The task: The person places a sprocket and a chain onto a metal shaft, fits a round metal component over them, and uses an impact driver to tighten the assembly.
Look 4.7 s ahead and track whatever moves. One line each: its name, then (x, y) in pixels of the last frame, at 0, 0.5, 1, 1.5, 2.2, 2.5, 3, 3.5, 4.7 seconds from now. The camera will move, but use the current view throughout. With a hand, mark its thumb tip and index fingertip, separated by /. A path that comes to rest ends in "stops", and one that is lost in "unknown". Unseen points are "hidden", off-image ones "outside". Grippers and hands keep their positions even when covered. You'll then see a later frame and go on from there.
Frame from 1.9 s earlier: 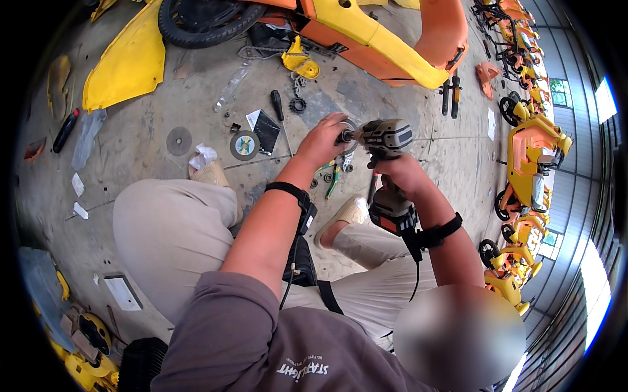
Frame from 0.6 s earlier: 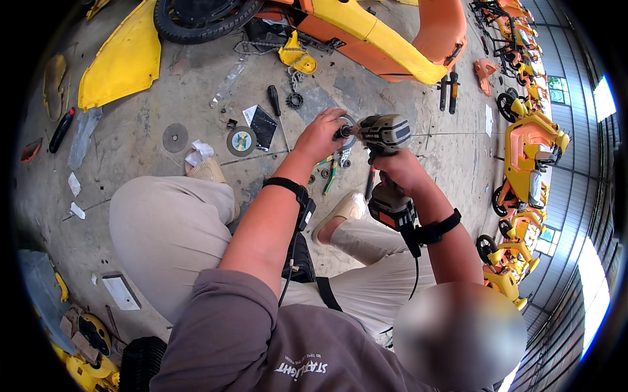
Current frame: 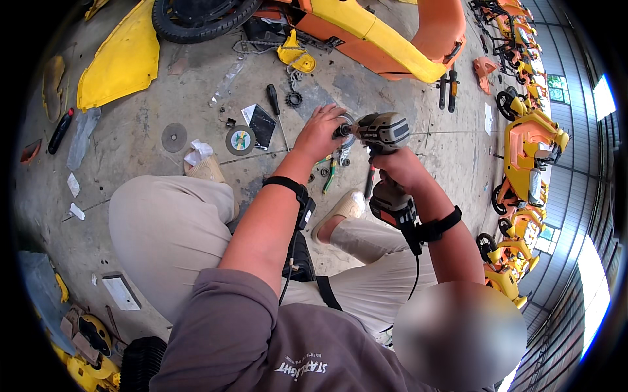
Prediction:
cordless impact driver: (388, 157) (386, 158) (381, 153) (382, 153) (393, 160) (412, 162) (435, 176) (473, 225) (444, 236)
metal shaft with round discs: (343, 130) (344, 131) (343, 138) (333, 133) (337, 140) (342, 135) (365, 95) (480, 114) (331, 152)
left hand: (343, 140)/(345, 122) (344, 142)/(346, 124) (340, 146)/(351, 129) (296, 136)/(294, 123) (323, 146)/(325, 135) (333, 134)/(328, 132) (350, 70)/(341, 69) (496, 29)/(482, 4) (320, 106)/(258, 129)
right hand: (376, 162)/(375, 159) (373, 162)/(374, 161) (377, 168)/(374, 161) (373, 164)/(374, 161) (379, 168)/(376, 164) (405, 168)/(396, 163) (432, 193)/(417, 172) (462, 251)/(454, 223) (428, 254)/(437, 221)

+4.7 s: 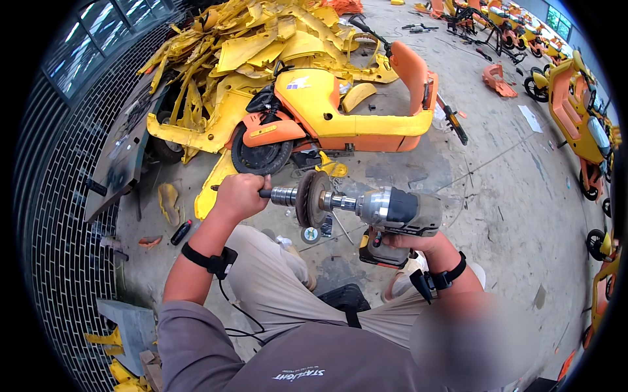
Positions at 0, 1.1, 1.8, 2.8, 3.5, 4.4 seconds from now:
cordless impact driver: (394, 223) (404, 211) (422, 183) (358, 233) (342, 259) (342, 261)
metal shaft with round discs: (287, 196) (299, 189) (328, 161) (314, 156) (315, 161) (348, 167)
left hand: (270, 180)/(257, 193) (280, 179)/(268, 188) (333, 188)/(324, 198) (323, 173)/(321, 190) (319, 176)/(319, 192) (341, 188)/(337, 199)
right hand: (387, 242)/(373, 213) (400, 230)/(382, 200) (413, 193)/(406, 177) (358, 248)/(366, 243) (349, 254)/(356, 249) (367, 165)/(372, 149)

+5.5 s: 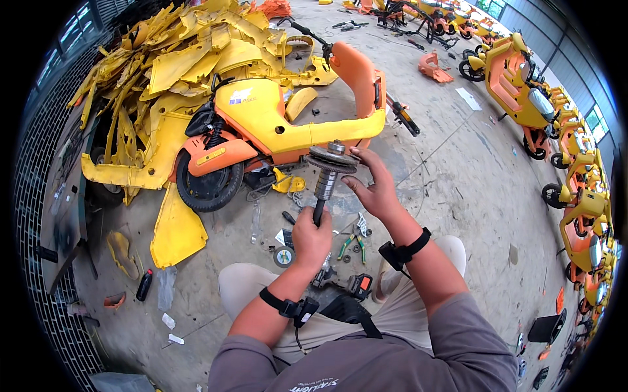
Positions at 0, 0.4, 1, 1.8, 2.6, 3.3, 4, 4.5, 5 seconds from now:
metal shaft with round discs: (326, 183) (327, 186) (329, 199) (337, 218) (337, 216) (337, 214) (310, 206) (290, 206) (270, 219)
left hand: (326, 209)/(318, 222) (328, 211)/(320, 224) (336, 218)/(331, 233) (347, 254)/(324, 264) (348, 256)/(324, 265) (346, 244)/(330, 255) (313, 219)/(309, 222) (288, 217)/(280, 222) (264, 232)/(256, 236)
right hand: (348, 175)/(354, 152) (350, 179)/(357, 161) (365, 176)/(360, 152) (359, 175)/(358, 164) (358, 171)/(353, 168) (354, 185)/(351, 165) (332, 190)/(333, 168) (347, 227)/(351, 226) (327, 267)/(329, 261)

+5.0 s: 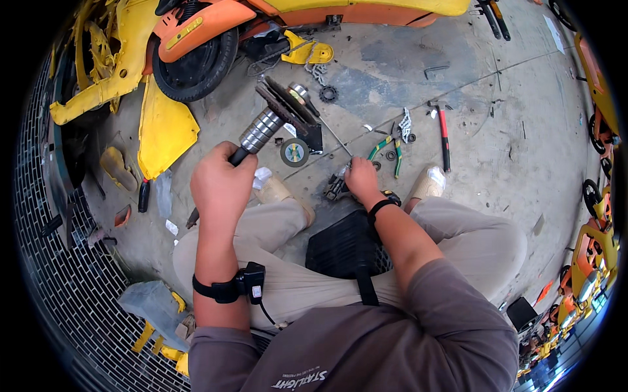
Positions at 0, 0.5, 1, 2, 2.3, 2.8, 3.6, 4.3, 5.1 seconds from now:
metal shaft with round discs: (261, 130) (158, 139) (178, 142) (308, 98) (349, 104) (356, 117) (384, 131) (372, 123) (366, 159)
short metal roller chain: (405, 124) (405, 124) (405, 124) (446, 117) (450, 134) (463, 99) (421, 155) (424, 138) (427, 182)
left hand: (248, 157)/(237, 160) (176, 163)/(181, 170) (190, 167)/(196, 172) (310, 136)/(304, 150) (345, 147)/(336, 150) (348, 161)/(332, 159) (366, 168)/(348, 165) (357, 161)/(355, 165) (339, 190)/(326, 180)
right hand: (348, 169)/(353, 162) (311, 133)/(316, 127) (324, 91)/(331, 82) (468, 88)/(464, 92) (477, 64)/(470, 68) (453, 63)/(443, 15) (441, 126)/(444, 86) (437, 135)/(456, 121) (446, 145)/(433, 128)

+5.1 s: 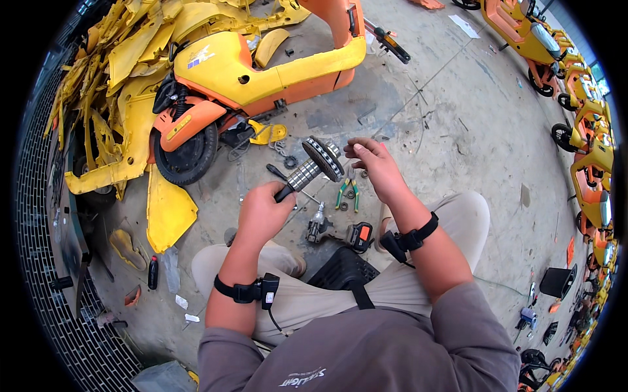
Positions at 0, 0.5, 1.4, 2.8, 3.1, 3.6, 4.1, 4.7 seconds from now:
metal shaft with round discs: (305, 173) (313, 183) (303, 183) (320, 175) (322, 181) (318, 177) (333, 182) (333, 180)
short metal roller chain: (327, 157) (342, 176) (326, 175) (343, 158) (344, 164) (351, 164) (354, 161) (351, 159)
left hand: (293, 197)/(286, 196) (289, 197)/(286, 189) (282, 197)/(278, 187) (320, 194)/(317, 200) (324, 201)/(321, 204) (319, 192)/(319, 200) (329, 188)/(321, 204) (326, 186)/(327, 206)
right hand: (357, 147)/(348, 143) (356, 152)/(346, 149) (339, 198)/(335, 172) (372, 169)/(372, 174) (379, 177)/(376, 182) (383, 182)/(381, 187) (367, 169)/(366, 179) (368, 172)/(356, 168)

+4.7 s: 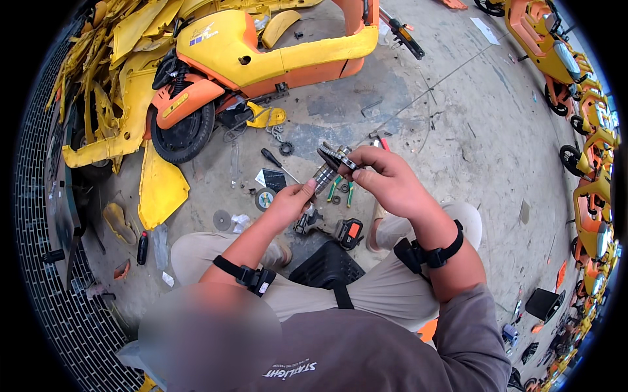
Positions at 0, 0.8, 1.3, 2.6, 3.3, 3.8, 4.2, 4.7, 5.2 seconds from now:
cordless impact driver: (329, 228) (329, 228) (329, 228) (329, 228) (314, 183) (309, 222) (307, 235) (314, 232) (315, 235)
metal shaft with round discs: (324, 175) (334, 185) (303, 170) (250, 174) (247, 177) (255, 185) (262, 194) (267, 193) (268, 191)
short metal roller chain: (341, 159) (337, 174) (321, 164) (265, 167) (258, 168) (265, 181) (275, 190) (281, 190) (284, 188)
left hand: (315, 181)/(314, 202) (337, 202)/(323, 187) (318, 178)/(313, 178) (248, 184)/(244, 169) (247, 184)/(240, 175) (254, 191)/(248, 182) (259, 198)/(253, 189) stops
right hand: (357, 175)/(346, 168) (347, 197)/(346, 189) (357, 186)/(360, 173) (339, 182)/(340, 177) (320, 199)/(324, 192) (350, 211)/(346, 197) (352, 217)/(343, 205) (358, 221)/(344, 212) (360, 221)/(345, 216)

